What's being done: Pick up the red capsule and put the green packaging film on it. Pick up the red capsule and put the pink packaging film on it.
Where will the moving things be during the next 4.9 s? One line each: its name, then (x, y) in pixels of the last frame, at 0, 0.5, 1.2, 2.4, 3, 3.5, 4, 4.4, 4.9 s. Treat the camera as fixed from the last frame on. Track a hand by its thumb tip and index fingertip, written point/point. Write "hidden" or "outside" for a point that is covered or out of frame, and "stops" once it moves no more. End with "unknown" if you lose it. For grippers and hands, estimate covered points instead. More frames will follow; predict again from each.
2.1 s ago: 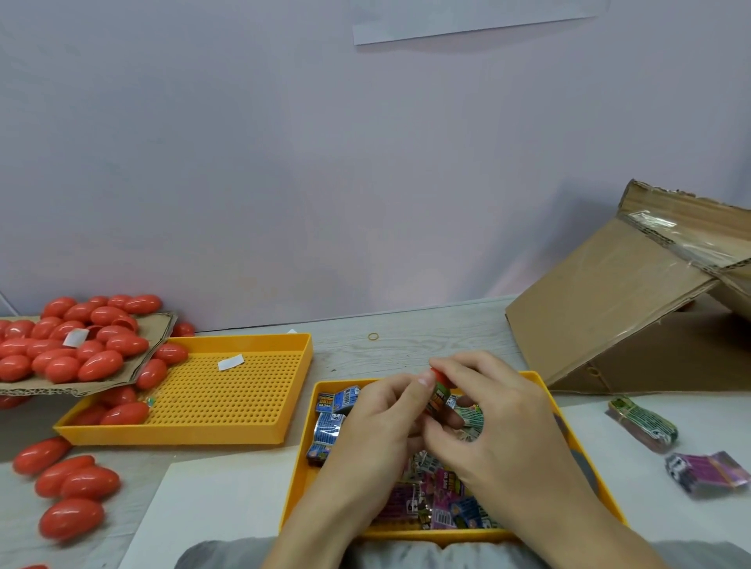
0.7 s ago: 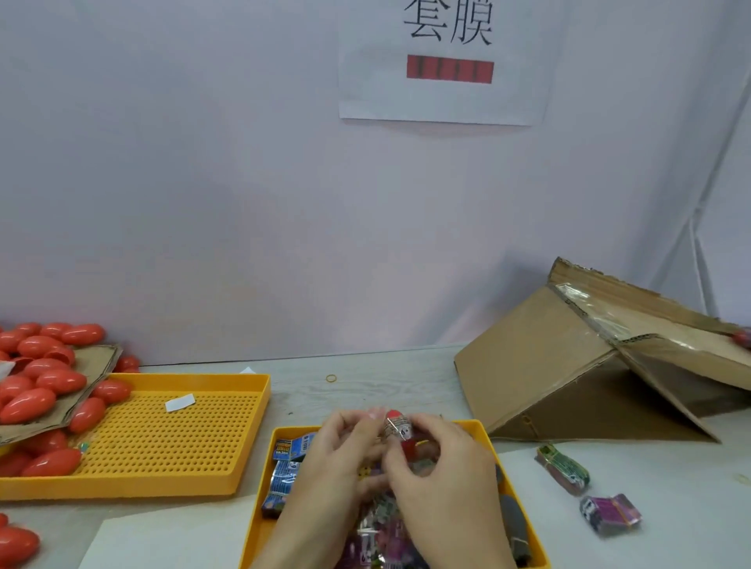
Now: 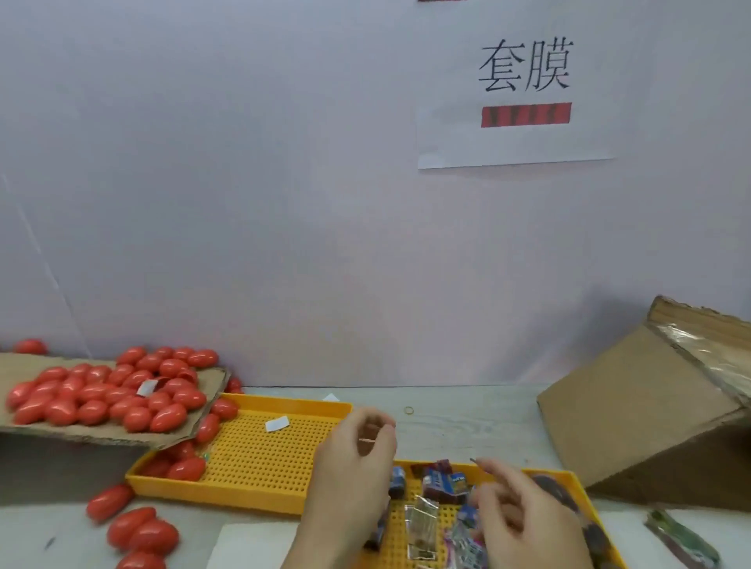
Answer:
red capsule: hidden hidden (366, 389) (401, 440) (435, 452) (440, 463) (445, 475) (445, 472) (465, 466)
pink packaging film: hidden hidden outside (448, 553) (503, 476) (498, 481) (493, 478) (490, 479) (509, 473)
left hand: (383, 421)/(394, 430) (225, 384)/(233, 379) (382, 389)/(377, 382) (411, 414)/(412, 415) (454, 442)/(468, 443) (468, 440)/(465, 488) (485, 474)/(489, 476) (478, 455)/(493, 478) (485, 473)/(499, 469)
right hand: (466, 486)/(461, 463) (485, 525)/(469, 492) (423, 558)/(410, 554) (438, 556)/(446, 554) (501, 467)/(488, 482) (492, 472)/(484, 482) (489, 478)/(486, 484) (499, 476)/(488, 516) (512, 460)/(505, 482)

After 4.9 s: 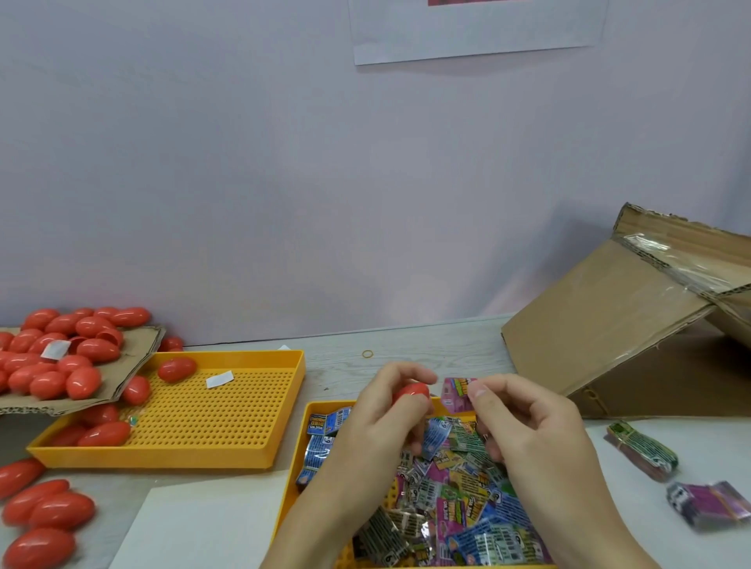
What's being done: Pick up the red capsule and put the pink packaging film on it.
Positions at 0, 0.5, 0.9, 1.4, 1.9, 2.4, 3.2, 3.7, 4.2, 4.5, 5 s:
red capsule: (413, 393) (432, 398) (427, 395) (438, 387) (448, 395) (446, 395) (443, 393) (438, 391) (444, 392) stops
pink packaging film: (459, 394) (464, 390) (448, 396) (463, 384) (465, 393) (463, 393) (459, 391) (452, 384) (455, 386) (458, 394) (443, 395)
left hand: (434, 398)/(451, 392) (446, 418)/(445, 369) (445, 407)/(426, 360) (457, 395)/(427, 356) (459, 416)/(435, 360) (457, 416)/(438, 365) (454, 413)/(436, 372) (453, 404)/(458, 372) (470, 392)/(454, 383) (467, 399)/(453, 391) (465, 395)/(466, 424)
right hand: (464, 382)/(455, 404) (458, 388)/(451, 401) (448, 396)/(445, 397) (465, 392)/(456, 377) (482, 380)/(461, 363) (478, 379)/(457, 381) (475, 375)/(456, 378) (455, 385)/(452, 371) (438, 412)/(452, 373) (434, 430)/(448, 380) (433, 436)/(436, 374)

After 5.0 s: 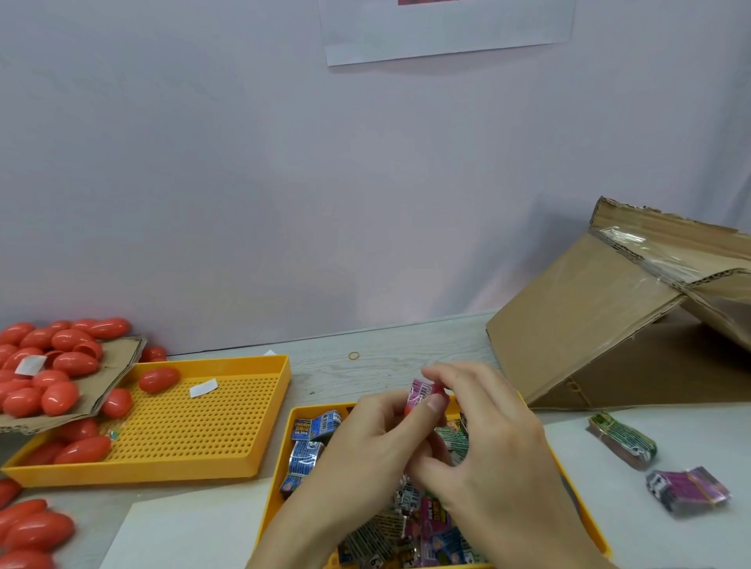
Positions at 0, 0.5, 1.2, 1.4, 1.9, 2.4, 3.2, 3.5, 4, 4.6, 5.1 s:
red capsule: (427, 397) (427, 408) (406, 391) (405, 385) (646, 165) hidden hidden hidden hidden hidden hidden
pink packaging film: (422, 395) (424, 402) (416, 395) (416, 393) (644, 152) hidden hidden hidden hidden hidden hidden
red capsule: (158, 380) (158, 380) (158, 380) (158, 380) (158, 380) (218, 371) (364, 349) (319, 379) (354, 408) (336, 387) (349, 397)
pink packaging film: hidden hidden hidden hidden hidden hidden hidden hidden (409, 426) (382, 382) (410, 411)
green packaging film: hidden hidden hidden hidden hidden hidden hidden hidden hidden (407, 421) (391, 446)
left hand: (444, 395)/(448, 423) (436, 397)/(445, 433) (412, 375)/(413, 394) (410, 368)/(419, 392) (335, 360)/(362, 368) (175, 368)/(168, 361) (348, 335)/(386, 327) (314, 333)/(338, 368) (418, 419)/(404, 423) (385, 367)/(381, 421) (417, 396)/(394, 433)
right hand: (414, 437)/(416, 374) (412, 438)/(409, 376) (396, 425)/(398, 383) (395, 414)/(398, 378) (603, 169)/(575, 199) (396, 431)/(381, 427) (326, 554)/(325, 506) (347, 541)/(336, 518) (412, 394)/(387, 425) (430, 396)/(424, 412) (417, 397)/(400, 397)

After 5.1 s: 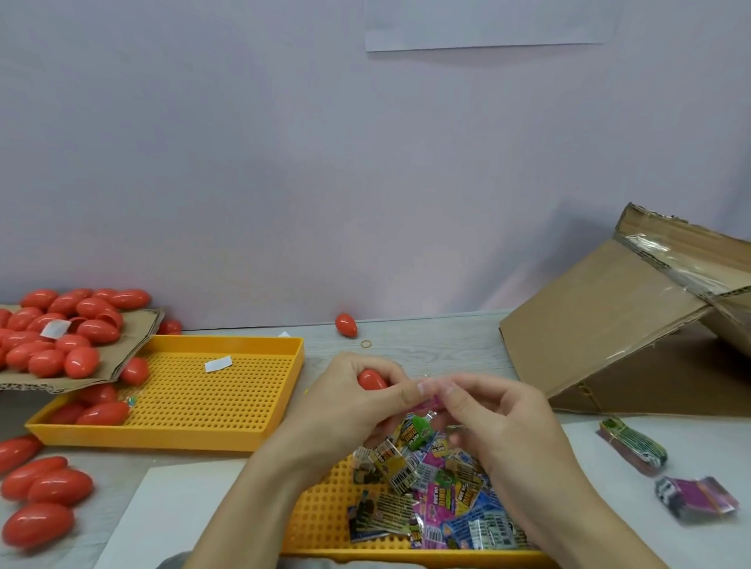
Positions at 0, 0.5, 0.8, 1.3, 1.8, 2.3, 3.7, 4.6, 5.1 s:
red capsule: (372, 380) (375, 385) (379, 391) (374, 379) (366, 381) (373, 371) (390, 397) (426, 387) (432, 386)
pink packaging film: (429, 399) (425, 410) (429, 391) (430, 382) (442, 405) (430, 367) (463, 361) (439, 364) (444, 382)
left hand: (439, 385)/(412, 419) (436, 374)/(422, 432) (447, 425)/(427, 424) (439, 390)/(424, 404) (420, 380)/(417, 417) (435, 376)/(417, 381) (406, 385)/(412, 375) (428, 363)/(439, 369) (449, 386)/(453, 374)
right hand: (438, 386)/(419, 384) (436, 404)/(419, 395) (445, 395)/(436, 388) (440, 388)/(434, 372) (457, 374)/(450, 369) (449, 377)/(450, 353) (468, 358)/(454, 370) (456, 370)/(447, 363) (451, 370)/(443, 372)

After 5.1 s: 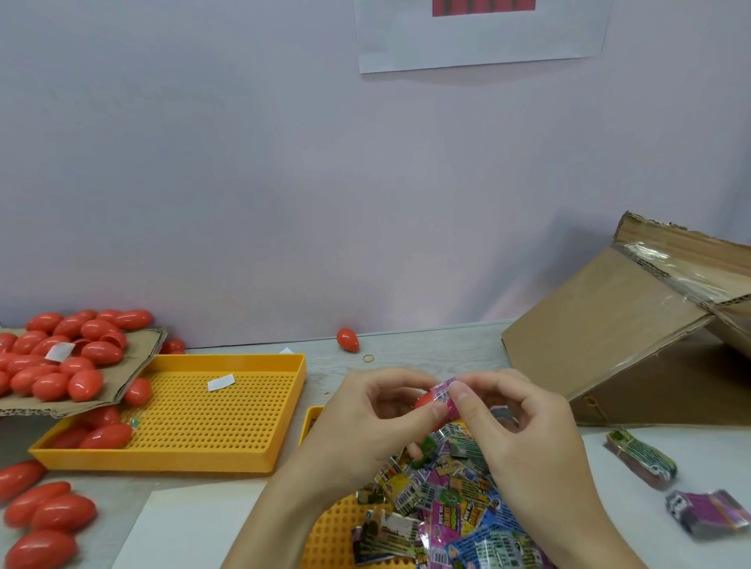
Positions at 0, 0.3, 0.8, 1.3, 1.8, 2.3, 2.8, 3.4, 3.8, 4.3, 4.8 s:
red capsule: (432, 405) (435, 399) (438, 408) (435, 408) (430, 405) (434, 380) (437, 393) (428, 399) (457, 384) (459, 385) (446, 381)
pink packaging film: (445, 399) (451, 393) (453, 403) (449, 404) (442, 399) (445, 371) (438, 390) (421, 399) (454, 388) (456, 388) (448, 379)
left hand: (451, 402)/(454, 390) (450, 415)/(439, 384) (455, 428)/(450, 395) (459, 428)/(451, 390) (450, 417)/(452, 386) (450, 394)/(446, 366) (442, 392)/(439, 388) (438, 397)/(452, 410) (446, 363)/(485, 404) (446, 360)/(470, 395) (432, 359)/(466, 389)
right hand: (452, 386)/(443, 389) (455, 386)/(452, 375) (451, 389)/(447, 386) (445, 396)/(441, 391) (444, 400)/(434, 393) (420, 413)/(438, 360) (417, 421)/(428, 372) (414, 431)/(409, 377) (433, 409)/(440, 364) (431, 403)/(441, 376) (430, 403)/(439, 350)

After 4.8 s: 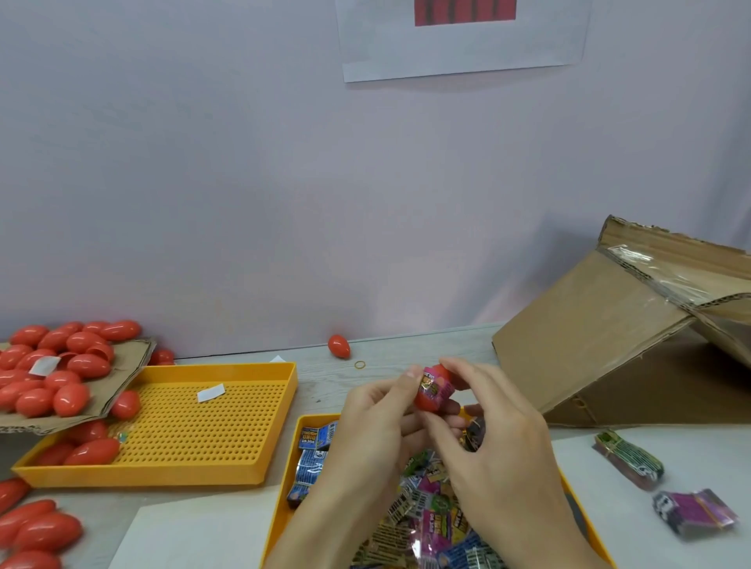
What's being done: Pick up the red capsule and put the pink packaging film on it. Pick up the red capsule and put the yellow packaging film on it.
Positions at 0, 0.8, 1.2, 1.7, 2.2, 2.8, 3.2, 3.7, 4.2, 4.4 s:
red capsule: (434, 388) (561, 248) hidden hidden hidden hidden hidden hidden hidden hidden
pink packaging film: (437, 386) (558, 240) hidden hidden hidden hidden hidden hidden hidden hidden
red capsule: (339, 346) (339, 346) (339, 346) (343, 350) (356, 346) (324, 373) (322, 393) (328, 380) (310, 380) (314, 380)
left hand: (420, 366)/(454, 395) (334, 349)/(365, 362) (286, 361)/(289, 359) (336, 353)/(354, 338) (360, 352)/(378, 350) (338, 376)/(332, 345) (325, 387)/(333, 362) (316, 359)/(338, 369) (290, 361)/(331, 365) (295, 357)/(334, 364)
right hand: (418, 410)/(427, 358) (567, 243)/(528, 250) (442, 372)/(427, 373) (439, 384)/(421, 382) (407, 431)/(386, 449) (352, 495)/(378, 476) (356, 484)/(378, 476) (370, 484)/(380, 476) (372, 498)/(391, 509) (381, 468)/(382, 454)

